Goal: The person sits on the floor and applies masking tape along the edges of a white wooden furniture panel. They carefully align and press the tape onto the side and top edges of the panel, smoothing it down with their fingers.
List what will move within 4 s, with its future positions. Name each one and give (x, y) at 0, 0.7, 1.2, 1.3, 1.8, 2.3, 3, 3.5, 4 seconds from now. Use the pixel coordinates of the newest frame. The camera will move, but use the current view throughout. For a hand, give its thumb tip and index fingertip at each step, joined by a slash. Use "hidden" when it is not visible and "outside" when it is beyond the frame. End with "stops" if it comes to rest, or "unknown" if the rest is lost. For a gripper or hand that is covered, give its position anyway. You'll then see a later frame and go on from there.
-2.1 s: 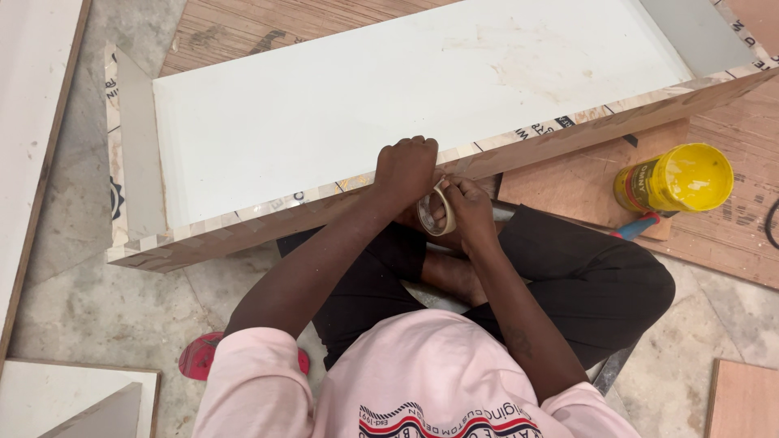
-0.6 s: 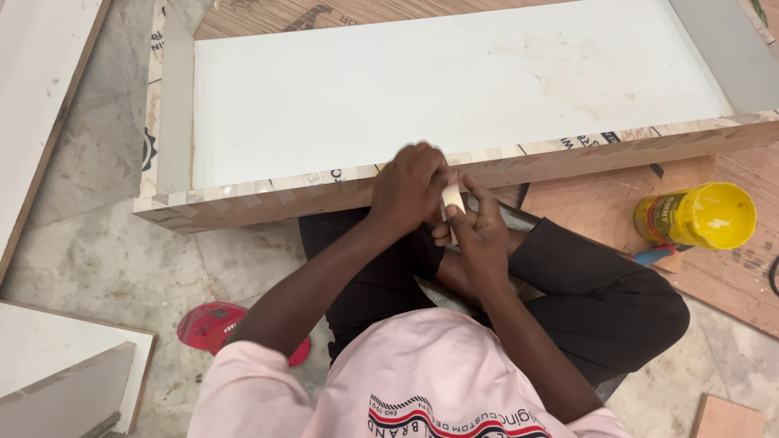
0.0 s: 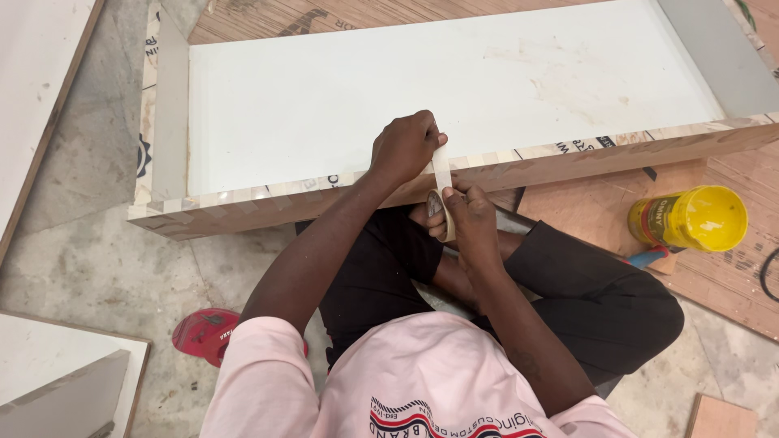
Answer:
masking tape roll: (442, 215) (437, 214) (437, 217) (438, 215) (434, 215) (418, 227) (421, 241) (419, 228) (420, 229)
left hand: (445, 136)/(429, 142) (444, 152)/(428, 154) (438, 154)/(418, 155) (453, 153)/(433, 161) (443, 180)/(429, 164) (440, 178)/(432, 167) (429, 183)/(436, 159) (425, 214)/(414, 189) (423, 147)/(409, 153)
right hand: (448, 189)/(444, 186) (440, 185)/(436, 187) (441, 182)/(439, 190) (440, 182)/(438, 191) (445, 187)/(439, 185) (430, 198)/(429, 202) (430, 217)/(427, 215) (414, 232)/(426, 199) (424, 207)/(426, 199)

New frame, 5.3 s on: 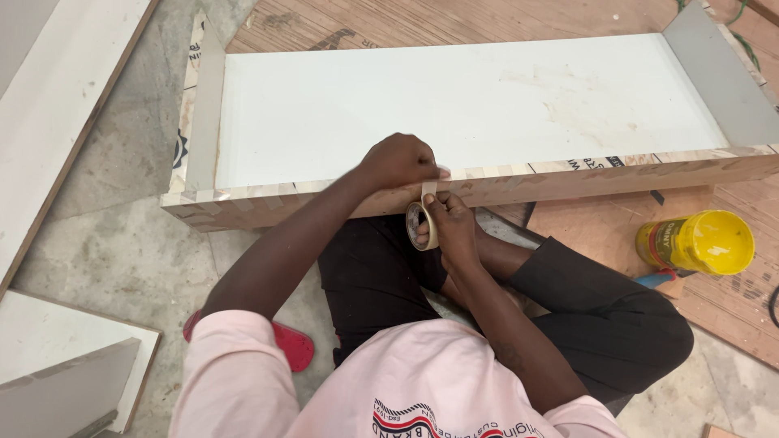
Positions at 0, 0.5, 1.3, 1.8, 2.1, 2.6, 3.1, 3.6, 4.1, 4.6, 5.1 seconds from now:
masking tape roll: (422, 225) (420, 225) (414, 251) (408, 237) (405, 240) (402, 237) (400, 240) (401, 237) (394, 233) (387, 230) (374, 258)
left hand: (443, 178)/(423, 177) (430, 191)/(418, 177) (414, 204)/(424, 166) (414, 224)/(401, 209) (403, 212)/(393, 207) (397, 142)/(387, 145) (396, 150)/(385, 152) (399, 182)/(384, 180) (405, 198)/(387, 186) (402, 201)/(390, 186) (397, 208)/(391, 182)
right hand: (427, 195)/(424, 201) (431, 196)/(424, 200) (424, 228)/(417, 225) (406, 235)/(418, 191) (404, 235)/(414, 203) (400, 208)/(398, 217) (400, 205)/(397, 215) (400, 205)/(396, 215) (402, 204)/(395, 207) (406, 200)/(399, 201) (381, 228)/(376, 234)

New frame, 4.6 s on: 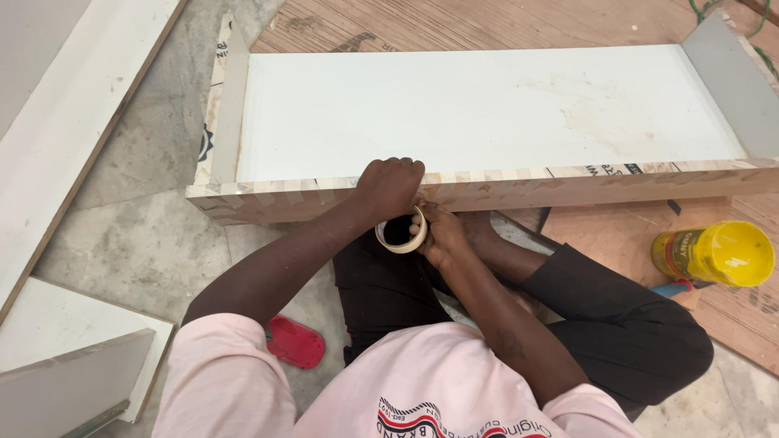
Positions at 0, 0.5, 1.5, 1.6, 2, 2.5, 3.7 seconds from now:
masking tape roll: (400, 229) (386, 256) (631, 197) (647, 193) (743, 170) hidden (644, 169)
white wooden furniture panel with raised sides: (478, 124) (478, 124) (482, 120) (491, 122) (506, 123) (479, 138) (493, 116)
left hand: (418, 200)/(406, 185) (413, 207)/(408, 181) (384, 201)/(377, 175) (385, 203)/(377, 178) (393, 204)/(390, 185) (360, 234)/(345, 235) (281, 174)/(285, 170)
right hand: (421, 200)/(414, 201) (395, 226)/(389, 232) (611, 199)/(645, 186) (626, 195)/(662, 181) (693, 178)/(737, 158) (709, 156)/(712, 172) (631, 184)/(642, 153)

